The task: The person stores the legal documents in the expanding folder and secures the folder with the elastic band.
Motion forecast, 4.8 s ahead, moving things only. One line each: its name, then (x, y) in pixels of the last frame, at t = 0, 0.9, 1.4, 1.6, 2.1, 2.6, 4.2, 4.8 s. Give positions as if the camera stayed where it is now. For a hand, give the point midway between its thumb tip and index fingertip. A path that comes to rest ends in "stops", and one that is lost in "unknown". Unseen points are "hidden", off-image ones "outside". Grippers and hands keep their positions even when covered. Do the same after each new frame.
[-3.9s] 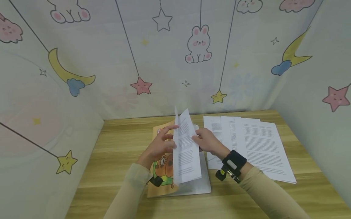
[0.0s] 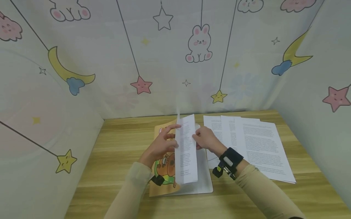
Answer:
right hand: (190, 137) (189, 139) (187, 139) (188, 139) (193, 133) (212, 132) unknown

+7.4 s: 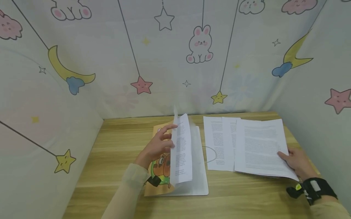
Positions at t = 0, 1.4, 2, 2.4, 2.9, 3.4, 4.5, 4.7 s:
white printed document: (262, 148) (234, 135) (225, 135) (223, 138) (220, 143) (216, 147) (203, 147) (199, 147)
right hand: (278, 149) (248, 134) (239, 134) (236, 136) (233, 139) (228, 141) (213, 141) (210, 141)

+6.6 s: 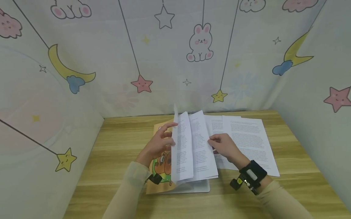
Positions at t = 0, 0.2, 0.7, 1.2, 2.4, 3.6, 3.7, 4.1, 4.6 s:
right hand: (204, 140) (204, 142) (201, 143) (199, 141) (199, 139) (195, 140) (195, 140) stops

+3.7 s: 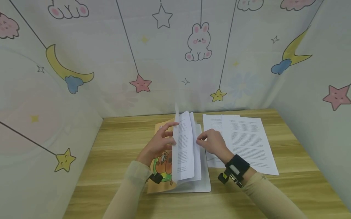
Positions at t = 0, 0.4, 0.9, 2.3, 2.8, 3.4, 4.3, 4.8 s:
right hand: (194, 140) (193, 140) (191, 140) (202, 138) (224, 138) (257, 149) stops

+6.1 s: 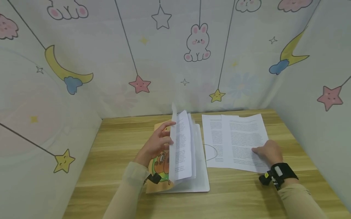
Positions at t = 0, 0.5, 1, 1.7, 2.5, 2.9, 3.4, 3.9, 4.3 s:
white printed document: (245, 142) (245, 142) (247, 143) (248, 142) (247, 138) (243, 137) (234, 136) (226, 136) (222, 140)
right hand: (255, 150) (255, 148) (258, 147) (264, 144) (261, 142) (255, 141) (247, 138) (239, 138) (233, 140)

